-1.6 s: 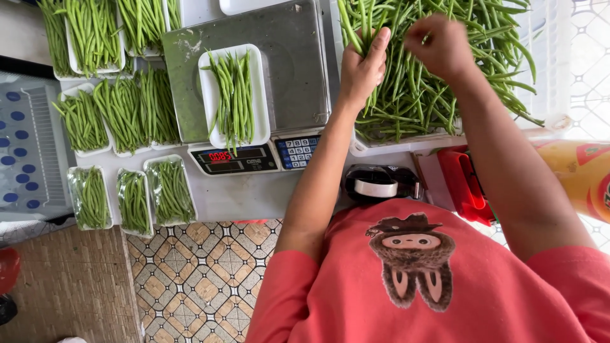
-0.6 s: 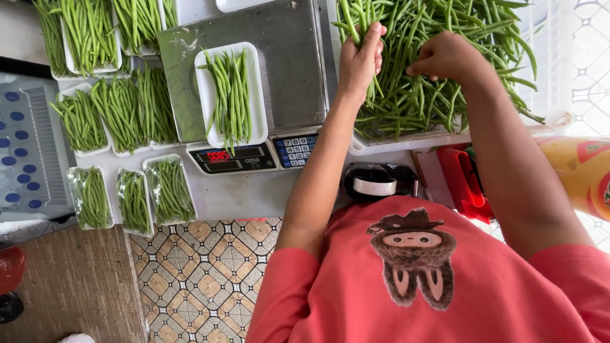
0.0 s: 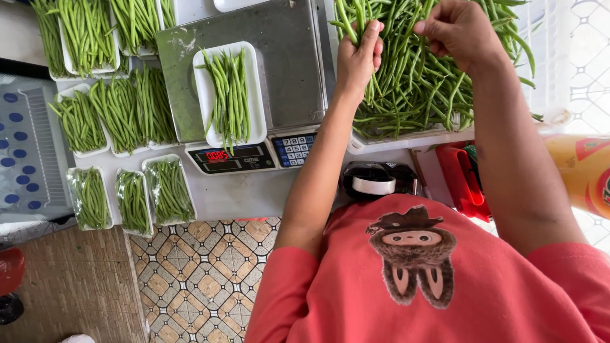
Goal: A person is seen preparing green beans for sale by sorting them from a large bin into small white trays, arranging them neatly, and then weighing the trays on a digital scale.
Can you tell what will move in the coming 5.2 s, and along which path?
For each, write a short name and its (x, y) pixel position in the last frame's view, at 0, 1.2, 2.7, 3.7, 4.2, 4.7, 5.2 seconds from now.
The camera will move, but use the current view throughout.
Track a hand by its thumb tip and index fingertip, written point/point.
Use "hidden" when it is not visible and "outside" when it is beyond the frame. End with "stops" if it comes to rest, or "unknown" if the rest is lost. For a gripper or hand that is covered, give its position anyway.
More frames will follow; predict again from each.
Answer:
bunch of green beans: (360, 32) (364, 33) (364, 34) (359, 36) (357, 37) (355, 36) (348, 39)
left hand: (375, 24)/(386, 29) (376, 23)/(387, 27) (380, 23)/(389, 30) (372, 22)/(385, 26) (371, 24)/(383, 28) (367, 23)/(378, 27) (354, 21)/(364, 30)
right hand: (415, 26)/(424, 29) (428, 88)/(441, 93) (401, 76)/(422, 78) (461, 62)/(463, 40) (458, 49)/(448, 52) (432, 76)/(422, 80) (409, 38)/(401, 36)

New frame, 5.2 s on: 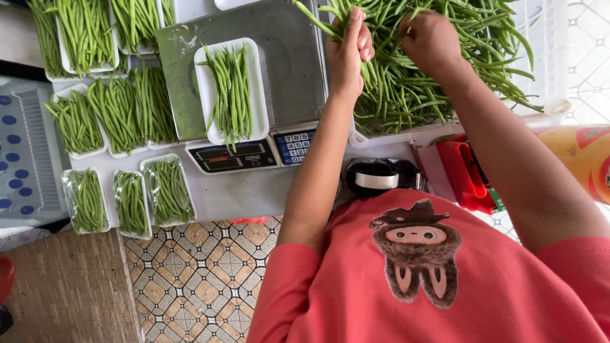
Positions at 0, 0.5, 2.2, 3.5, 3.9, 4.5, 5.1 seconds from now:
bunch of green beans: (351, 32) (356, 30) (357, 32) (365, 35) (374, 38) (360, 35) (339, 40)
left hand: (358, 14)/(367, 24) (369, 15)/(376, 23) (382, 24)/(379, 41) (394, 31)/(394, 43) (409, 43)/(409, 42) (382, 28)/(384, 43) (340, 19)/(355, 27)
right hand: (409, 35)/(401, 33) (418, 27)/(414, 24) outside (432, 49)/(438, 46) (416, 56)/(417, 51) (405, 39)/(396, 41) (376, 63)/(380, 53)

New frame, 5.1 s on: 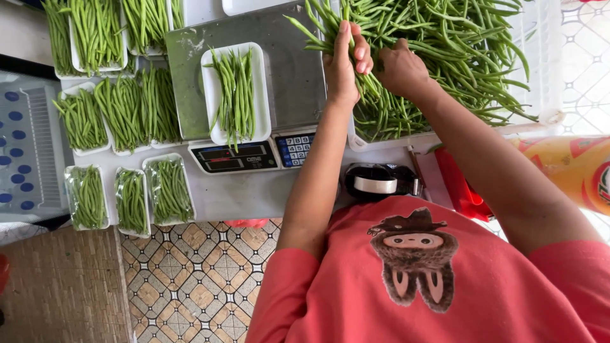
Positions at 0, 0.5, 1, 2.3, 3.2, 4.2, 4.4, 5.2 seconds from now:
bunch of green beans: (343, 46) (345, 43) (347, 44) (371, 46) (380, 45) (372, 44) (371, 43) (364, 44)
left hand: (345, 25)/(359, 33) (346, 24)/(360, 34) (360, 28)/(363, 52) (401, 44)/(397, 47) (410, 52)/(405, 47) (402, 43)/(394, 46) (401, 41)/(393, 47) (383, 30)/(388, 30)
right hand: (378, 71)/(382, 61) (424, 30)/(423, 28) (432, 43)/(439, 26) (451, 87)/(450, 91) (403, 81)/(399, 89) (437, 93)/(440, 101) (450, 79)/(444, 85) (445, 45)/(450, 24)

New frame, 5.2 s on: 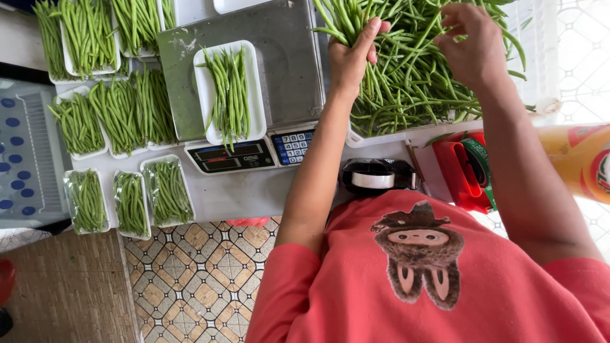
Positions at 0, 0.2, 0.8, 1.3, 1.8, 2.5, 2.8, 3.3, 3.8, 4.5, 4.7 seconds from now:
bunch of green beans: (356, 38) (356, 38) (356, 37) (357, 39) (356, 38) (356, 38) (355, 37) (383, 47) (375, 44) (381, 47) (384, 49)
left hand: (374, 23)/(379, 23) (376, 23)/(379, 24) (377, 24)/(380, 27) (379, 25)/(382, 29) (377, 25)/(378, 28) (377, 26)/(378, 32) (377, 25)/(377, 33) (414, 60)/(407, 60) (398, 44)/(399, 49) (409, 50)/(408, 47) (413, 60)/(409, 52)
right hand: (438, 36)/(442, 15) (394, 99)/(389, 93) (435, 71)/(431, 72) (422, 86)/(420, 98) (427, 78)/(423, 81) (436, 113)/(440, 113) (440, 64)/(440, 65) (415, 50)/(411, 56) (426, 110)/(434, 108) (429, 63)/(425, 63) (410, 59)/(406, 68)

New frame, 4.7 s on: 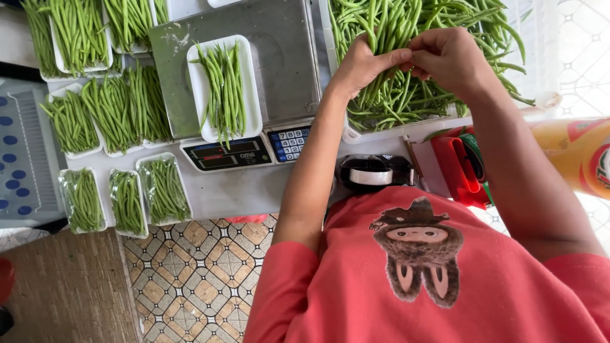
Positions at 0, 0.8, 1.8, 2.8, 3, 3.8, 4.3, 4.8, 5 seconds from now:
bunch of green beans: (381, 44) (367, 35) (367, 36) (365, 40) (362, 38) (360, 35) (368, 40) (359, 36) (359, 37)
left hand: (411, 55)/(406, 47) (396, 30)/(389, 47) (394, 33)/(389, 46) (388, 30)/(387, 47) (376, 19)/(380, 43) (381, 34)/(383, 45) (391, 37)/(390, 42) (383, 27)/(380, 44) (384, 26)/(379, 46)
right hand: (408, 54)/(403, 64) (417, 68)/(423, 70) (454, 32)/(458, 33) outside unknown

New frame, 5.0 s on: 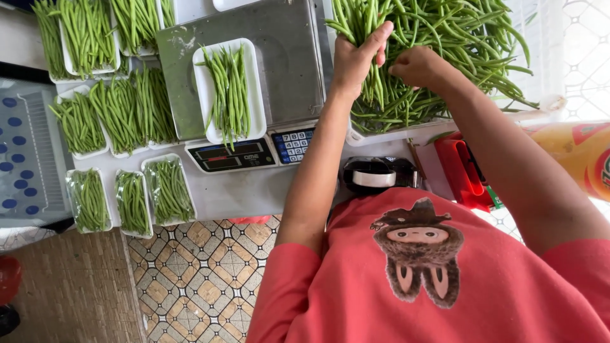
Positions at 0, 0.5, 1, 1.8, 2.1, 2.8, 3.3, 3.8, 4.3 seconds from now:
bunch of green beans: (364, 38) (364, 36) (361, 37) (361, 37) (362, 35) (362, 36) (388, 46) (377, 45) (375, 43)
left hand: (389, 28)/(385, 47) (388, 27)/(386, 41) (387, 28)/(383, 49) (388, 27)/(382, 51) (388, 27)/(384, 48) (390, 28)/(385, 47) (415, 65)/(397, 57) (400, 46)/(393, 52) (398, 43)/(395, 53)
right hand: (391, 69)/(395, 77) (440, 23)/(427, 6) outside (458, 9)/(455, 11) (435, 77)/(466, 64) (512, 5)/(503, 7) outside/(447, 8) (443, 83)/(463, 83) (474, 59)/(472, 69)

